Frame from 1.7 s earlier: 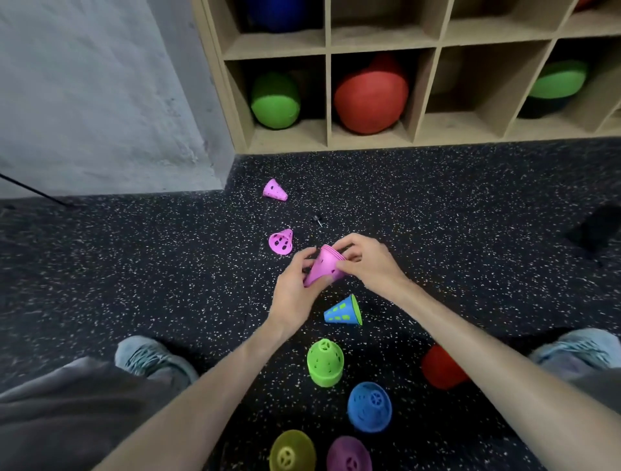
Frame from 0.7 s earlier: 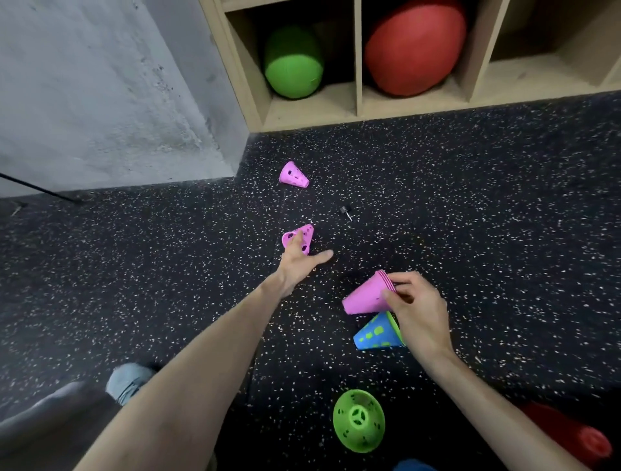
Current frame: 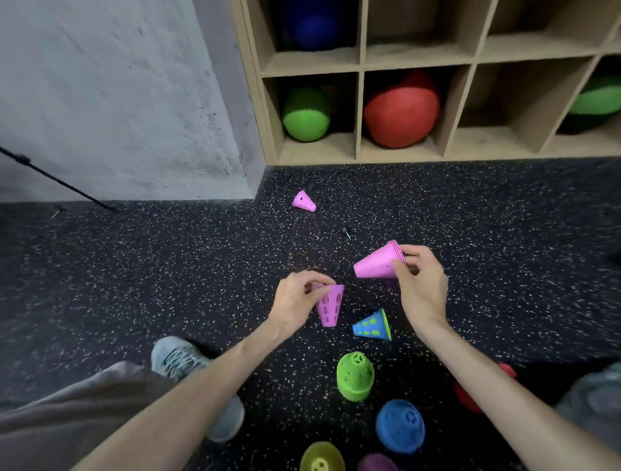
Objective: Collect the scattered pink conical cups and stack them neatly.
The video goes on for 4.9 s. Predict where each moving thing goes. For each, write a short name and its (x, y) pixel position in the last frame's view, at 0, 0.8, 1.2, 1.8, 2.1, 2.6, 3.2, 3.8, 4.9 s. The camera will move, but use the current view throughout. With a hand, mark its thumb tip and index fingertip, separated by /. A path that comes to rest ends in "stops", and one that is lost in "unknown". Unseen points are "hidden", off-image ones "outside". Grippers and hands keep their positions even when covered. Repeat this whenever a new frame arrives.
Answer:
stack of pink conical cups: (379, 262) (351, 313) (364, 303) (359, 227) (336, 233) (309, 234) (311, 243) (311, 242) (326, 257)
left hand: (327, 289)/(333, 283) (346, 293)/(349, 287) (375, 325)/(363, 270) (381, 250)/(352, 200) (348, 241)/(325, 211) (316, 234)/(296, 218) (311, 236)/(295, 228) (311, 235)/(295, 228) (350, 301)/(325, 237)
right hand: (397, 262)/(396, 248) (357, 318)/(355, 295) (380, 300)/(370, 285) (376, 230)/(362, 213) (357, 234)/(351, 219) (329, 214)/(327, 205) (308, 203)/(295, 189) (314, 203)/(313, 204) (349, 269)/(344, 263)

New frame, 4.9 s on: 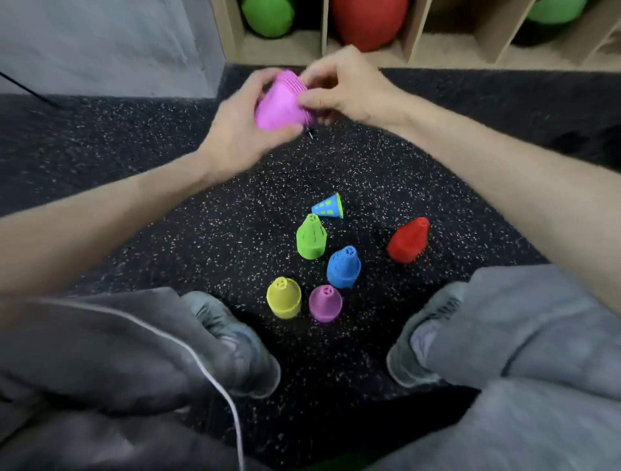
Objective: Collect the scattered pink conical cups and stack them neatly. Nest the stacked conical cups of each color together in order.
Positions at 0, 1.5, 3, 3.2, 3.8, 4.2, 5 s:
stack of pink conical cups: (282, 104) (327, 300) stops
blue perforated conical cup: (328, 207) (328, 207) (334, 189) (315, 177) (267, 181) (294, 197) (346, 230)
green perforated conical cup: (340, 205) (340, 205) (348, 189) (340, 175) (307, 215) (312, 225) hidden
left hand: (300, 130)/(280, 78) (321, 273)/(320, 255) (336, 198)/(332, 183) (315, 186)/(313, 165) (269, 194)/(261, 167) (295, 209)/(292, 181) (339, 242)/(346, 212)
right hand: (300, 104)/(297, 103) (342, 276)/(342, 258) (348, 189)/(347, 178) (350, 176)/(349, 161) (325, 222)/(322, 208) (337, 225)/(331, 214) (377, 231)/(369, 222)

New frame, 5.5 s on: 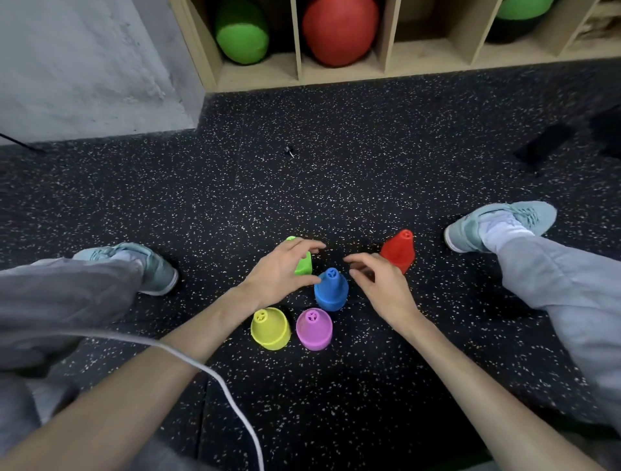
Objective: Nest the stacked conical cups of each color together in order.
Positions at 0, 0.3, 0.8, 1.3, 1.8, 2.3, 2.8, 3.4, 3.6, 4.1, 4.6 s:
blue perforated conical cup: (331, 284) (331, 283) (365, 279) (360, 264) (326, 205) (289, 218) (306, 228) (346, 231) (343, 227) (345, 219) (327, 231)
stack of blue conical cups: (331, 293) (331, 293) (349, 287) (346, 276) (320, 219) (294, 235) (307, 244) (332, 246) (330, 242) (335, 235) (327, 255)
stack of green conical cups: (301, 258) (301, 258) (301, 258) (301, 258) (301, 258) (301, 258) (293, 267) (302, 256) (301, 256) (308, 263) (316, 305)
left hand: (321, 279)/(324, 244) (314, 289)/(317, 265) (346, 292)/(348, 265) (343, 285)/(343, 255) (317, 237)/(309, 199) (291, 249)/(278, 219) (296, 261)/(286, 232) (313, 260)/(306, 240) (311, 261)/(306, 238) (318, 262)/(305, 234) (327, 310)/(313, 264)
right hand: (352, 273)/(343, 259) (327, 284)/(321, 271) (369, 274)/(373, 268) (361, 258)/(367, 246) (330, 204)/(332, 185) (287, 210)/(284, 194) (306, 221)/(304, 209) (349, 229)/(348, 216) (346, 223)/(345, 211) (345, 211)/(350, 193) (317, 225)/(328, 205)

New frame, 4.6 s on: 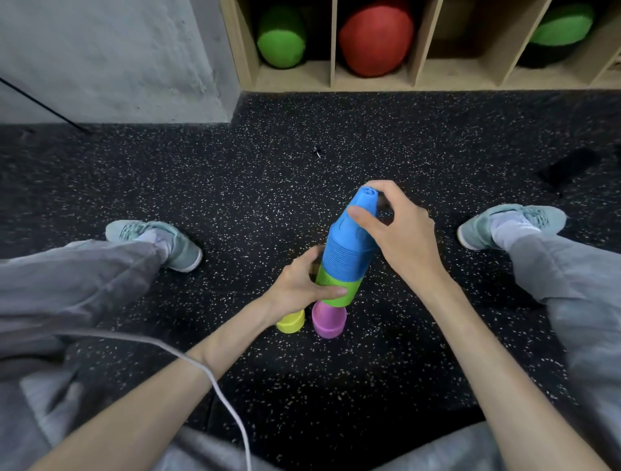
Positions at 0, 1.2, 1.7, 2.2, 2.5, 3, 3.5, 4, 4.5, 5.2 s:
stack of pink conical cups: (329, 319) (338, 319) (346, 310) (300, 266) (288, 276) (282, 299) (291, 300) (309, 290) (311, 275) (404, 226)
blue perforated conical cup: (357, 217) (387, 244) (394, 228) (324, 146) (291, 162) (285, 200) (299, 214) (370, 216) (372, 194) (476, 113)
stack of blue conical cups: (349, 245) (372, 267) (378, 253) (313, 186) (289, 203) (284, 234) (296, 243) (351, 239) (352, 221) (448, 157)
stack of green conical cups: (338, 287) (352, 293) (360, 283) (300, 235) (280, 249) (279, 274) (291, 278) (328, 265) (330, 250) (432, 192)
short stack of pink conical cups: (329, 330) (339, 326) (346, 319) (300, 279) (286, 288) (282, 307) hidden hidden hidden hidden
stack of yellow conical cups: (290, 320) (290, 320) (290, 320) (290, 320) (290, 320) (290, 320) (291, 319) (294, 302) (295, 288) (388, 241)
left hand: (347, 293)/(336, 251) (356, 315)/(346, 277) (365, 311)/(349, 272) (316, 264)/(293, 222) (299, 271)/(276, 231) (289, 296)/(273, 259) (295, 312)/(280, 279) (316, 311)/(299, 279) (322, 298)/(299, 264) (422, 248)/(393, 210)
right hand: (351, 207)/(362, 191) (377, 250)/(389, 228) (377, 239)/(395, 206) (306, 168)/(318, 137) (274, 184)/(285, 151) (271, 221)/(280, 189) (286, 231)/(294, 202) (350, 227)/(368, 207) (351, 205)/(373, 179) (457, 128)/(487, 92)

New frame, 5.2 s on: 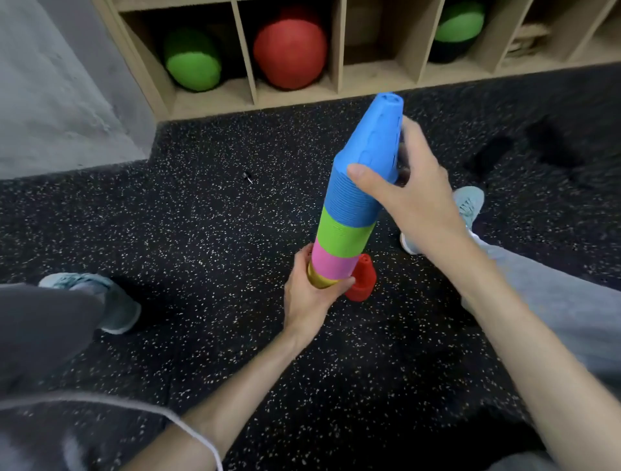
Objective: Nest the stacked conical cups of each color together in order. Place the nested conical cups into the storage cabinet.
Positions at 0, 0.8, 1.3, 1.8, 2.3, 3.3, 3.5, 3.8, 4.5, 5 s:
stack of pink conical cups: (334, 260) (371, 252) (391, 245) (393, 246) (363, 242) outside outside outside outside hidden
blue perforated conical cup: (374, 139) (398, 167) (471, 164) (465, 170) (425, 133) hidden hidden outside outside hidden
stack of blue conical cups: (357, 188) (386, 201) (441, 196) (435, 201) (399, 176) hidden outside outside outside hidden
stack of green conical cups: (343, 234) (377, 235) (411, 226) (411, 227) (377, 217) hidden outside outside outside hidden
stack of yellow conical cups: (323, 277) (359, 269) (373, 266) (374, 267) (348, 270) outside outside (129, 10) outside hidden
stack of red conical cups: (362, 279) (362, 279) (360, 272) (365, 272) (339, 283) hidden outside (91, 17) outside hidden
left hand: (355, 282)/(320, 245) (382, 277)/(359, 244) (375, 279)/(359, 249) (380, 278)/(364, 255) (355, 284)/(336, 259) outside outside (163, 48)/(135, 4) outside unknown
right hand: (349, 167)/(375, 120) (383, 181)/(400, 147) (447, 174)/(463, 160) (436, 182)/(460, 164) (397, 147)/(479, 63) unknown

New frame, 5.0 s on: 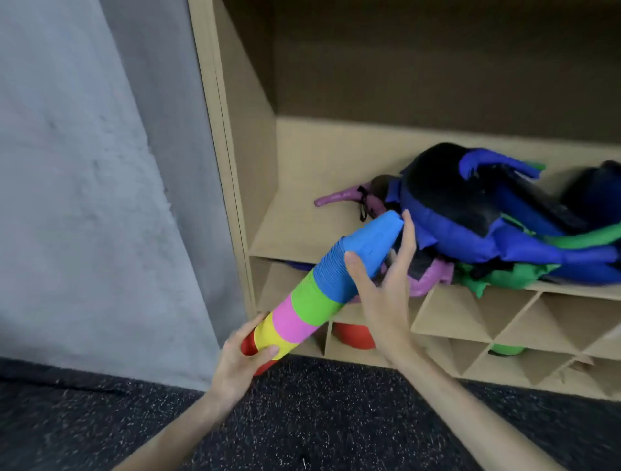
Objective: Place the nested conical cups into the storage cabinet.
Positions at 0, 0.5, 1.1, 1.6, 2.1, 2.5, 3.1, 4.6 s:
stack of pink conical cups: (294, 320) (261, 254) (268, 214) (284, 209) (295, 197) (293, 190) (288, 174) (285, 163)
blue perforated conical cup: (374, 240) (324, 187) (307, 168) (307, 166) (310, 158) (300, 150) (292, 136) (282, 128)
stack of blue conical cups: (343, 269) (300, 214) (293, 186) (299, 183) (304, 174) (297, 168) (290, 152) (283, 142)
stack of green conical cups: (315, 298) (279, 237) (279, 204) (290, 200) (299, 189) (295, 182) (289, 166) (284, 155)
stack of yellow conical cups: (275, 337) (244, 267) (258, 222) (278, 217) (291, 204) (291, 197) (287, 180) (285, 169)
stack of red conical cups: (256, 352) (227, 277) (248, 227) (272, 222) (287, 209) (290, 201) (286, 184) (286, 174)
left hand: (284, 346)/(272, 314) (259, 294)/(246, 261) (266, 245)/(259, 228) (279, 231)/(271, 219) (293, 213)/(284, 208) (294, 210)/(282, 202) (290, 193)/(280, 186) (289, 178)/(278, 171)
right hand: (347, 252)/(404, 212) (293, 200)/(327, 161) (288, 170)/(308, 149) (295, 169)/(310, 156) (302, 162)/(313, 149) (296, 155)/(304, 141) (286, 142)/(293, 129) (282, 135)/(287, 125)

